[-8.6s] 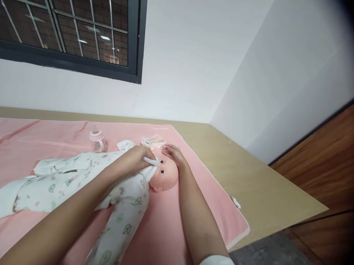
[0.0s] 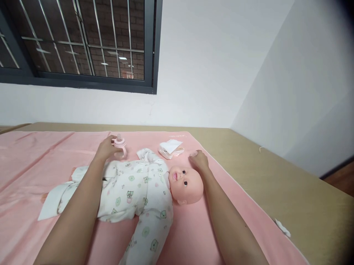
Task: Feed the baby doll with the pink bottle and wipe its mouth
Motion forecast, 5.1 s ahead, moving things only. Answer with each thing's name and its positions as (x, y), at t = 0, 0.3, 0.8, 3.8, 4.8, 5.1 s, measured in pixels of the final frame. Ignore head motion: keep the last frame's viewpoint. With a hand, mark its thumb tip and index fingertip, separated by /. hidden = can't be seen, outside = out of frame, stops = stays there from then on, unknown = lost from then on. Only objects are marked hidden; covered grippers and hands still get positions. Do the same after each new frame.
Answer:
pink baby bottle: (119, 147) (130, 137) (157, 143) (196, 152) stops
clear bottle cap: (194, 154) (186, 134) (172, 134) (200, 142) stops
left hand: (121, 149)/(119, 140) (132, 142)/(132, 129) (157, 150)/(160, 131) outside/(203, 257) (204, 210)/(203, 207) (196, 190)/(196, 192)
right hand: (191, 157)/(196, 151) (181, 135)/(186, 127) (162, 140)/(168, 119) (213, 156)/(213, 156) (205, 143)/(212, 138) (192, 146)/(202, 134)

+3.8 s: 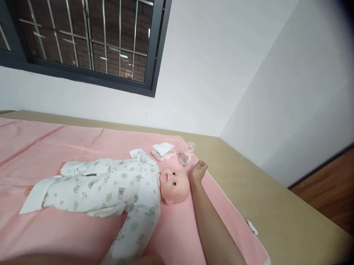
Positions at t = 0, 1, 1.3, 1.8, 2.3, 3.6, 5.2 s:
pink baby bottle: (186, 156) (186, 156) (186, 156) (186, 154) (156, 153) (105, 143) (104, 147)
clear bottle cap: (190, 146) (190, 146) (190, 146) (191, 145) (165, 138) (189, 152) (183, 158)
left hand: outside/(184, 249) (188, 209)/(188, 206) (183, 191)/(183, 193) (184, 212)/(182, 208) (141, 172)/(141, 155) (112, 147)/(106, 134) (100, 141)/(79, 119)
right hand: (201, 161)/(201, 161) (195, 148)/(202, 145) (183, 150)/(193, 139) (185, 151)/(192, 140) (154, 150)/(166, 127) (185, 153)/(189, 147) (193, 153)/(189, 153)

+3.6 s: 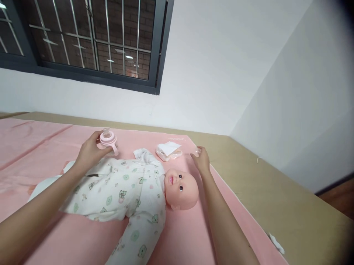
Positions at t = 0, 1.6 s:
clear bottle cap: (196, 152) (191, 159)
left hand: (114, 146)/(108, 133) (102, 141)/(81, 117)
right hand: (192, 153)/(196, 147) (201, 153)/(197, 153)

